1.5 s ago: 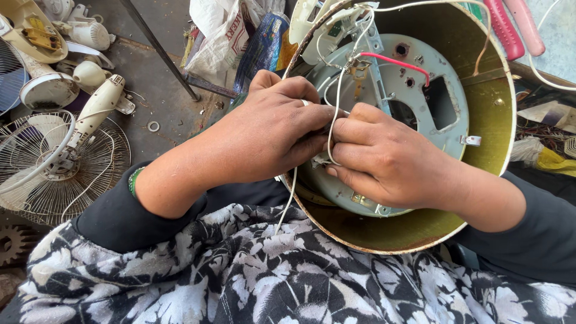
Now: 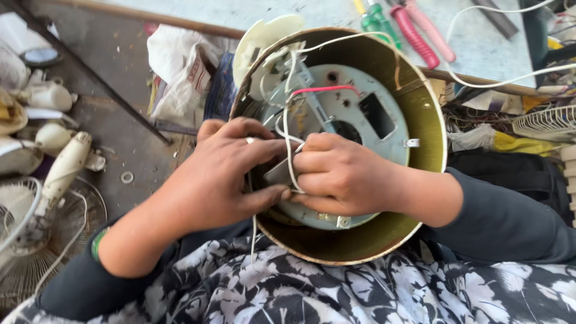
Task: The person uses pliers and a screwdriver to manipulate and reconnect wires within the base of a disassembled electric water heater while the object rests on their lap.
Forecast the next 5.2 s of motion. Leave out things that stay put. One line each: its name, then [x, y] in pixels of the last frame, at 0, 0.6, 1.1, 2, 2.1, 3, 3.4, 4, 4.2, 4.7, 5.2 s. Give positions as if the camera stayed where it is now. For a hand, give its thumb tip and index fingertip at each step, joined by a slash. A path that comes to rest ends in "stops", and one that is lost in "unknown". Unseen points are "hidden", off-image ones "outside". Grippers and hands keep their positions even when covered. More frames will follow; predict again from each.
folded metal heater bracket: [281, 171] [281, 165] [284, 163] [290, 166] [289, 165] [291, 161] [288, 161] [285, 172] [292, 172] [302, 171] [294, 171]
white insulated lead wire: [288, 144] [296, 148] [295, 138] [305, 143] [304, 141] [315, 150] [314, 118] [322, 115] stops
left hand: [278, 195]/[288, 144] [270, 189]/[259, 174] [269, 190]/[261, 173] [274, 192]/[275, 167] [274, 190]/[276, 166] [270, 177]/[268, 163] [272, 172]/[271, 164] [278, 171]/[273, 168] [282, 176]/[275, 167] [300, 169]/[299, 157] [292, 157]/[293, 152]
right hand: [300, 200]/[310, 191] [296, 201]/[310, 185] [305, 194]/[318, 183] [309, 194]/[321, 186] [308, 194]/[320, 186] [319, 204]/[323, 187] [322, 163]/[311, 145] [311, 198]/[297, 187] [320, 197]/[299, 186] [331, 161]/[321, 144] [319, 178]/[303, 159]

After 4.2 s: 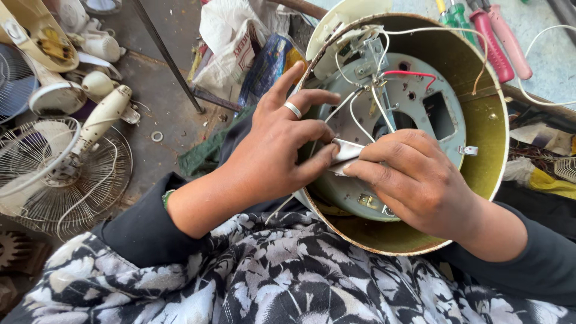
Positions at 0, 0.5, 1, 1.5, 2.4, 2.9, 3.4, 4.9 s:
folded metal heater bracket: [346, 152] [355, 154] [349, 152] [348, 150] [354, 150] [364, 146] [367, 147] [342, 149]
left hand: [335, 155]/[328, 145] [355, 151]/[356, 138] [349, 138]/[349, 132] [356, 138]/[345, 136] [372, 172]/[364, 140] [354, 157]/[358, 148] [354, 164]/[361, 152] [349, 135]/[333, 131]
right hand: [370, 184]/[353, 167] [387, 149]/[380, 130] [373, 163]/[366, 139] [363, 171]/[363, 155] [377, 151]/[374, 134] [383, 150]/[374, 133] [383, 153]/[377, 139] [367, 172]/[368, 160]

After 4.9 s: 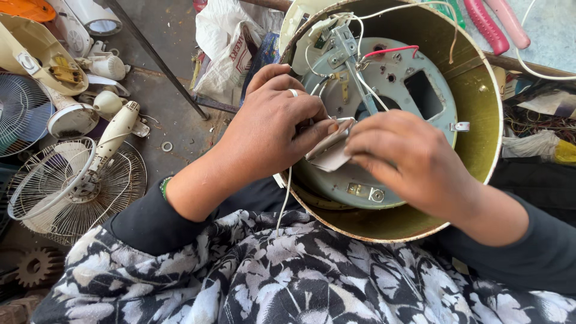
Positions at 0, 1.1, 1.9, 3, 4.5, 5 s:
thin grey-white mica sheet: [331, 157] [336, 162] [422, 107] [329, 161] [332, 158] [338, 163]
right hand: [354, 162]/[353, 151] [370, 180]/[346, 168] [436, 115]/[431, 77] [338, 169]/[316, 146] [358, 183]/[335, 168] [373, 182]/[350, 173]

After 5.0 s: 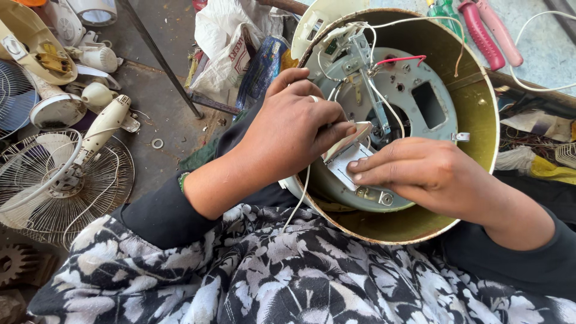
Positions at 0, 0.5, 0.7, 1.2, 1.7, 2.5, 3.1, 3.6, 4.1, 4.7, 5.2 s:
folded metal heater bracket: [347, 141] [342, 142] [336, 146] [329, 147] [329, 146] [342, 141] [346, 141] [341, 141] [346, 138] [346, 135] [347, 133]
thin grey-white mica sheet: [349, 167] [349, 170] [346, 172] [347, 174] [350, 176] [356, 175] [376, 158] stops
worn mica heating element strip: hidden hidden hidden hidden hidden [344, 166] [381, 132] [351, 152] [378, 164] [486, 100] [456, 110]
white insulated lead wire: [391, 110] [391, 110] [391, 110] [391, 110] [391, 110] [391, 110] [382, 98] [385, 101] [388, 107] [409, 124] [396, 123]
left hand: [352, 129]/[336, 127] [350, 127]/[332, 128] [348, 126]/[332, 127] [343, 123]/[341, 119] [345, 123]/[339, 120] [349, 126]/[334, 124] [349, 128]/[336, 126] [348, 127]/[333, 126] [350, 126]/[333, 127] [349, 125]/[333, 123] [362, 126]/[358, 90]
right hand: [382, 188]/[361, 177] [364, 183]/[350, 156] [361, 185]/[342, 155] [363, 185]/[350, 155] [365, 187]/[340, 155] [360, 193]/[358, 156] [390, 129]/[382, 119] [363, 188]/[345, 147] [397, 157]/[386, 148] [520, 81]/[511, 80] [458, 119]/[458, 101]

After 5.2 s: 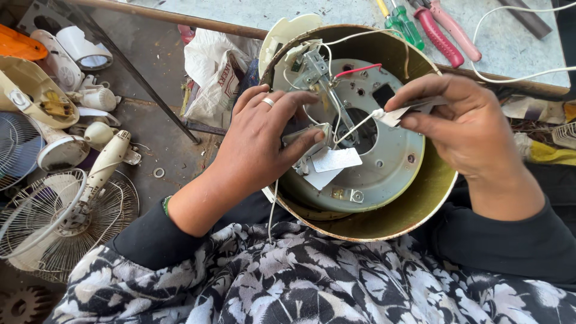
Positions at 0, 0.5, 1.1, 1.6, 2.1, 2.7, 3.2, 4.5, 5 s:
folded metal heater bracket: [309, 144] hidden hidden hidden [308, 155] [300, 152] [294, 149] [296, 155] [308, 143]
thin grey-white mica sheet: [337, 159] [337, 159] [337, 159] [337, 159] [337, 159] [337, 159] [337, 159] [321, 133] [306, 168]
worn mica heating element strip: [407, 111] [355, 164] [369, 151] [411, 154] [3, 230] hidden hidden hidden hidden
white insulated lead wire: [353, 130] [337, 118] [334, 116] [333, 114] [334, 129] [328, 115] [327, 110] stops
left hand: [320, 136]/[313, 103] [342, 160]/[349, 144] [341, 157]/[343, 147] [325, 147]/[328, 138] [316, 150]/[322, 101] [322, 161]/[328, 150] [314, 153]/[326, 117] [305, 142]/[297, 134] [305, 144]/[290, 137]
right hand: [410, 119]/[406, 102] [379, 168]/[372, 162] [388, 145]/[387, 143] [455, 154]/[436, 144] [326, 165]/[290, 104] [400, 129]/[404, 111] [344, 171]/[321, 136] [362, 142]/[344, 98] [316, 184]/[316, 170]

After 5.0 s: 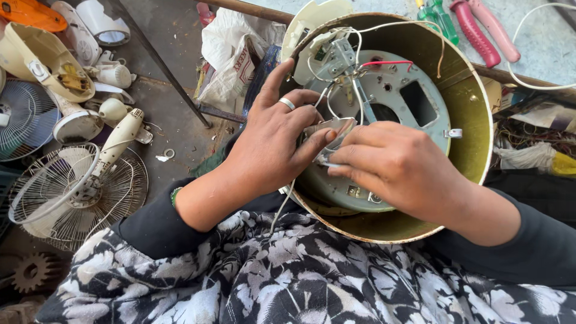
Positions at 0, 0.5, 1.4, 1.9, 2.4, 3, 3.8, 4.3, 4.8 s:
folded metal heater bracket: [333, 133] [323, 145] [331, 137] [329, 134] [330, 134] [333, 145] [331, 147] [329, 144] [341, 141]
thin grey-white mica sheet: [331, 159] [334, 142] [338, 164] [342, 161] hidden hidden hidden hidden hidden
white insulated lead wire: [360, 103] [360, 103] [360, 103] [360, 103] [360, 103] [357, 90] [360, 105] [352, 129] [328, 114]
left hand: [331, 134]/[315, 126] [321, 126]/[317, 126] [332, 145]/[316, 131] [330, 143]/[317, 125] [350, 164]/[341, 135] [335, 139]/[335, 120] [331, 145]/[331, 131] [338, 155]/[343, 137] [343, 160]/[346, 139]
right hand: [340, 176]/[340, 162] [333, 148]/[334, 141] [358, 181]/[334, 168] [370, 172]/[356, 155] [364, 140]/[359, 132] [349, 126]/[351, 127] [357, 145]/[353, 135] [356, 127]/[341, 115] [349, 129]/[338, 117]

